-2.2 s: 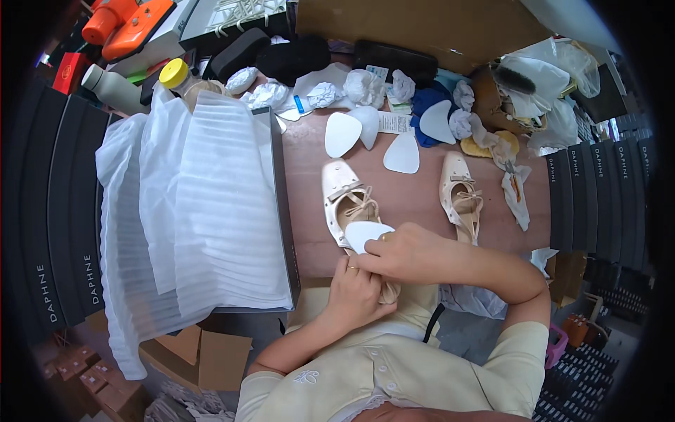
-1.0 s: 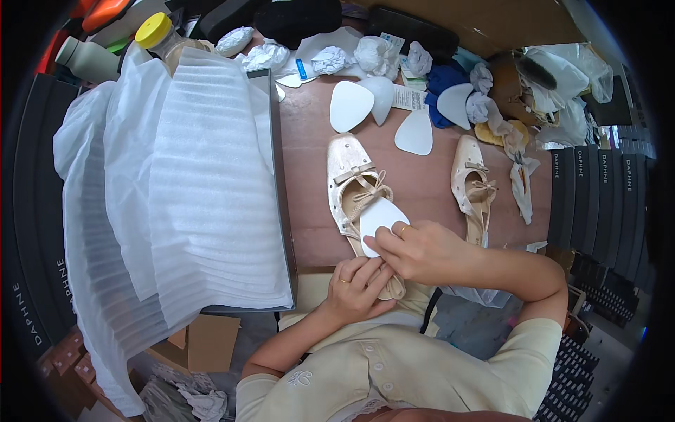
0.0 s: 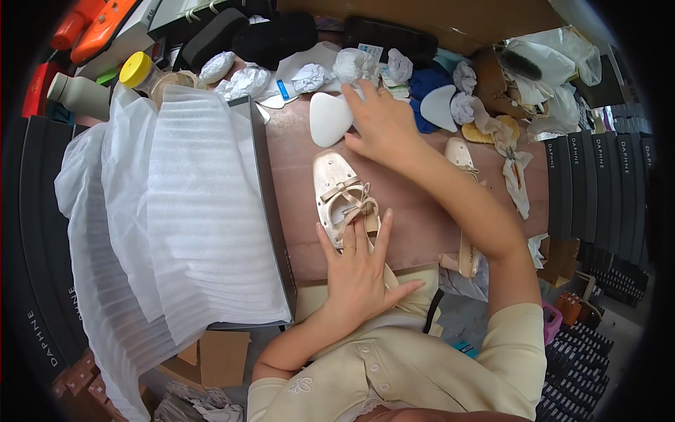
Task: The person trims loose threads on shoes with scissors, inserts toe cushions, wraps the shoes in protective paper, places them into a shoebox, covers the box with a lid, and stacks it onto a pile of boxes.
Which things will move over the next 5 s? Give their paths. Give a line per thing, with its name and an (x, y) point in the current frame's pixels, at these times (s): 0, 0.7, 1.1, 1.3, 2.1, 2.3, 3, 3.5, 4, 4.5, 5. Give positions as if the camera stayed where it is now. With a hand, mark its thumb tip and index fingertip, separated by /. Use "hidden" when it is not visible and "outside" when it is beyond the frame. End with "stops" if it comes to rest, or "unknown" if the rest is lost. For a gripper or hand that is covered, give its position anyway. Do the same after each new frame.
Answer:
cream slingback shoe: (347, 206) (352, 227) (352, 214) (344, 200) (345, 210) (347, 210) (352, 213) (353, 216) (342, 219) (349, 217) (357, 217)
translucent toe cushion: (356, 100) (351, 239) (348, 213) (333, 223) hidden hidden hidden hidden hidden hidden hidden
crumpled white paper ball: (463, 108) (463, 108) (463, 108) (463, 108) (373, 231) (345, 198) (339, 197) (336, 197) (342, 189) stops
orange thread snips: (516, 170) (516, 170) (516, 170) (516, 170) (516, 170) (516, 170) (516, 170) (516, 170) (516, 170) (509, 163) (547, 162)
left hand: (419, 282)/(387, 212) (334, 214)/(330, 215) (349, 223)/(335, 214) (338, 217)/(326, 209) (333, 205)/(328, 174) (327, 204)/(320, 177) (350, 212)/(316, 178) (342, 206)/(314, 171) (327, 205)/(316, 178) (337, 197)/(330, 195) (343, 200)/(340, 195)
right hand: (359, 119)/(356, 97) (361, 238)/(356, 228) (361, 234)/(359, 218) (349, 228)/(346, 218) (387, 225)/(388, 202) (355, 234)/(352, 221) (360, 208)/(360, 200) (361, 213)/(355, 184) (346, 188)/(344, 165) (507, 174)/(510, 171) (551, 178)/(547, 165)

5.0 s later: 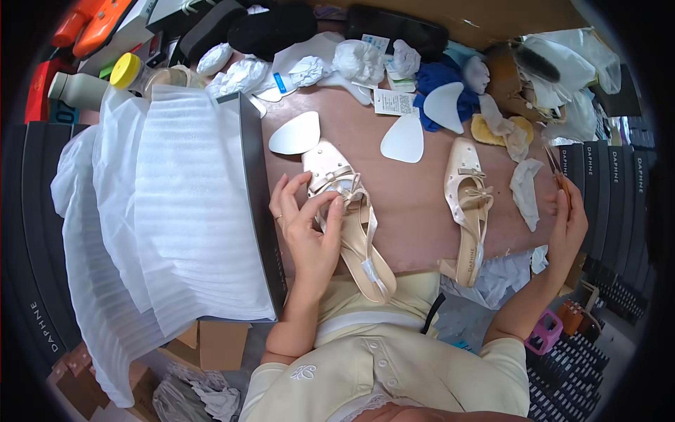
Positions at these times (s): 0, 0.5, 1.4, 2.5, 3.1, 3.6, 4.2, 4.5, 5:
white toe card insert: (296, 134) (296, 134) (296, 134) (296, 134) (296, 134) (296, 134) (477, 239) (476, 219) (467, 208)
orange thread snips: (558, 174) (426, 191) (397, 192) (360, 202) (508, 176) (520, 181) stops
left hand: (337, 202)/(334, 197) (340, 206)/(337, 201) (339, 204)/(336, 198) (339, 208)/(337, 198) (336, 300)/(334, 297) (338, 326)/(336, 329) (444, 278)/(465, 253) (445, 284)/(473, 262) (444, 279)/(469, 260)
right hand: (561, 192)/(558, 177) (437, 205)/(426, 175) (399, 201)/(401, 177) (385, 228)/(368, 198) (494, 189)/(497, 155) (352, 141)/(338, 127) (501, 245)/(501, 227) (478, 244)/(482, 226) (470, 234)/(471, 222)

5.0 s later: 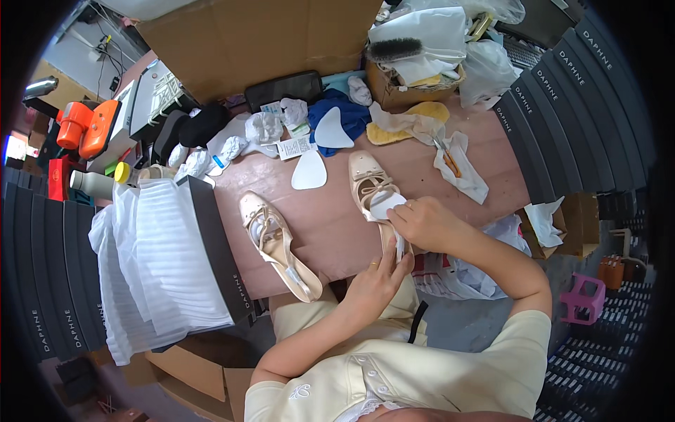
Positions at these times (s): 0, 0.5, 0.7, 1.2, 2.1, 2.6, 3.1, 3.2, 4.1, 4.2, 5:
cream slingback shoe: (377, 200) (375, 212) (383, 213) (376, 208) (379, 212) (372, 200) (372, 206) (366, 198) stops
white toe card insert: (387, 206) (368, 201) hidden hidden hidden hidden hidden hidden hidden hidden hidden
translucent toe cushion: (332, 130) (332, 130) (334, 128) (381, 213) (369, 198) hidden hidden hidden hidden hidden hidden
crumpled white paper ball: (293, 113) (293, 113) (293, 113) (293, 113) (293, 113) (293, 112) (352, 155) (380, 203) (361, 192) stops
left hand: (390, 276)/(405, 251) (386, 290)/(405, 262) (389, 292)/(408, 267) (388, 287)/(409, 262) (385, 285)/(402, 263) (382, 280)/(398, 253) (381, 277)/(396, 250) (385, 274)/(397, 250) (386, 268)/(395, 246) stops
right hand: (402, 228)/(398, 217) (361, 175)/(370, 161) (333, 132)/(349, 117) (389, 216)/(388, 205) (384, 195)/(381, 180) (303, 131)/(300, 108) (355, 156)/(351, 139) (386, 199)/(383, 181) (374, 199)/(368, 187) (375, 198)/(371, 187) (373, 191)/(374, 179)

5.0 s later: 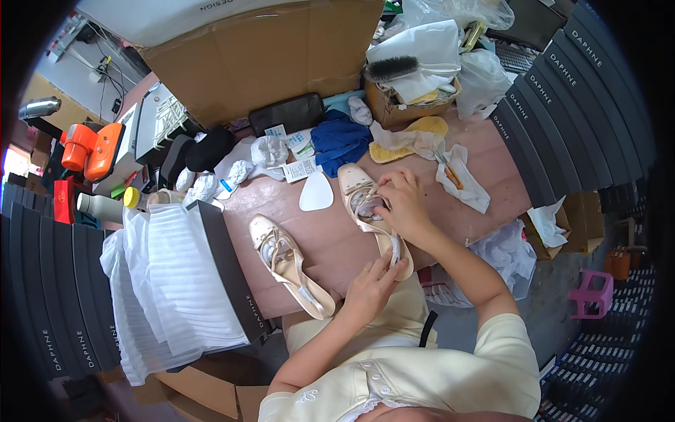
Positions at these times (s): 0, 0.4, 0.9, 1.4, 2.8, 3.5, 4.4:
cream slingback shoe: (288, 266) (288, 266) (288, 266) (288, 266) (288, 266) (300, 280) (377, 263)
cream slingback shoe: (372, 216) (374, 216) (376, 216) (395, 251) stops
white shoe wrapping bag: (139, 280) (139, 280) (139, 280) (139, 280) (201, 301) (158, 243) (255, 204)
white shoe wrapping bag: hidden hidden hidden hidden (181, 272) (212, 269) (212, 269)
left hand: (394, 282)/(403, 260) (394, 282)/(404, 261) (397, 282)/(407, 261) (345, 321)/(336, 307) (120, 287)/(135, 239) (147, 273)/(161, 264) (277, 164)/(268, 169)
right hand: (379, 209)/(380, 197) (376, 206)/(377, 200) (369, 206)/(364, 168) (353, 220)/(342, 187) (233, 312)/(218, 261) (305, 325)/(299, 272) (454, 303)/(408, 305)

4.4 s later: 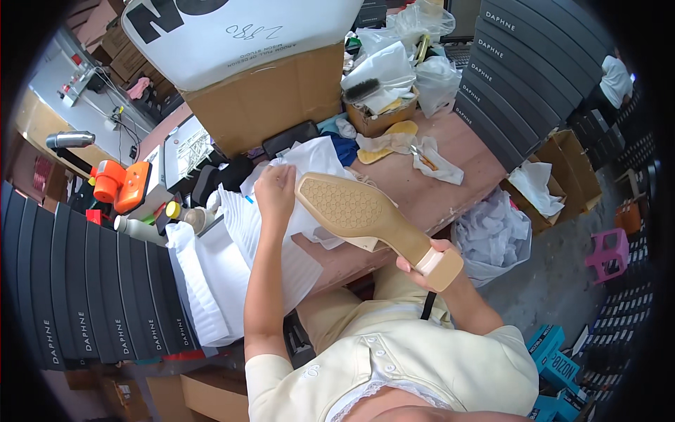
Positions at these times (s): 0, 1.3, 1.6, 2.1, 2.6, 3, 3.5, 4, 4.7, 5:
cream slingback shoe: (374, 224) (357, 220) (339, 208) hidden hidden hidden hidden hidden hidden hidden
white shoe wrapping bag: (280, 195) (337, 217) (323, 199) (318, 171) (389, 189) (201, 265) (230, 280) hidden hidden hidden
white ribbed foam sheet: (248, 269) (248, 269) (248, 269) (248, 269) (228, 286) (188, 315) (212, 303) (260, 258) (258, 257) (241, 269)
left hand: (293, 163)/(287, 168) (355, 283)/(363, 269) (313, 261)/(295, 234) (360, 229)/(329, 204) (237, 307)/(230, 303) (181, 330)/(146, 344) (196, 325)/(199, 313) (253, 274)/(233, 252) (259, 277)/(250, 263) (251, 281)/(241, 266)
right hand: (437, 236)/(401, 244) (334, 224)/(333, 213) (334, 231)/(333, 215) (384, 243)/(390, 186) (359, 257)/(343, 254) (228, 291)/(221, 270) (250, 307)/(245, 277) (293, 314)/(282, 293) (284, 271)/(279, 232) (360, 203)/(356, 182)

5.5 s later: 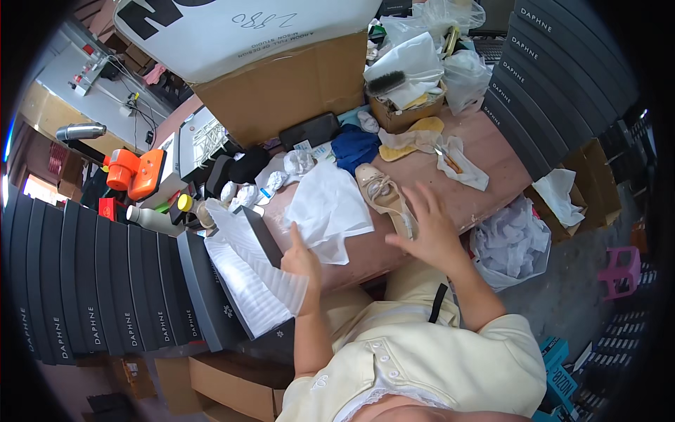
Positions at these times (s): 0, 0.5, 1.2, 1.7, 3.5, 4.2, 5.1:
cream slingback shoe: (386, 198) (435, 204) (378, 276) (363, 271) (316, 250) (397, 246) hidden
white shoe wrapping bag: (327, 209) (318, 203) (306, 237) (304, 235) (310, 266) (397, 250) (287, 356)
white ribbed foam sheet: (253, 269) (253, 269) (253, 269) (253, 269) (253, 269) (253, 269) (260, 255)
left hand: (307, 246)/(292, 222) (301, 204)/(294, 199) (325, 230)/(326, 218) (309, 250)/(301, 233) (316, 213)/(315, 208) (375, 221)/(387, 204) (296, 267)/(281, 249)
right hand: (398, 235)/(405, 194) (479, 237)/(453, 227) (419, 314)/(401, 282) (397, 317)/(387, 277) (339, 237)/(326, 181) (389, 228)/(398, 184) (219, 322)/(220, 327)

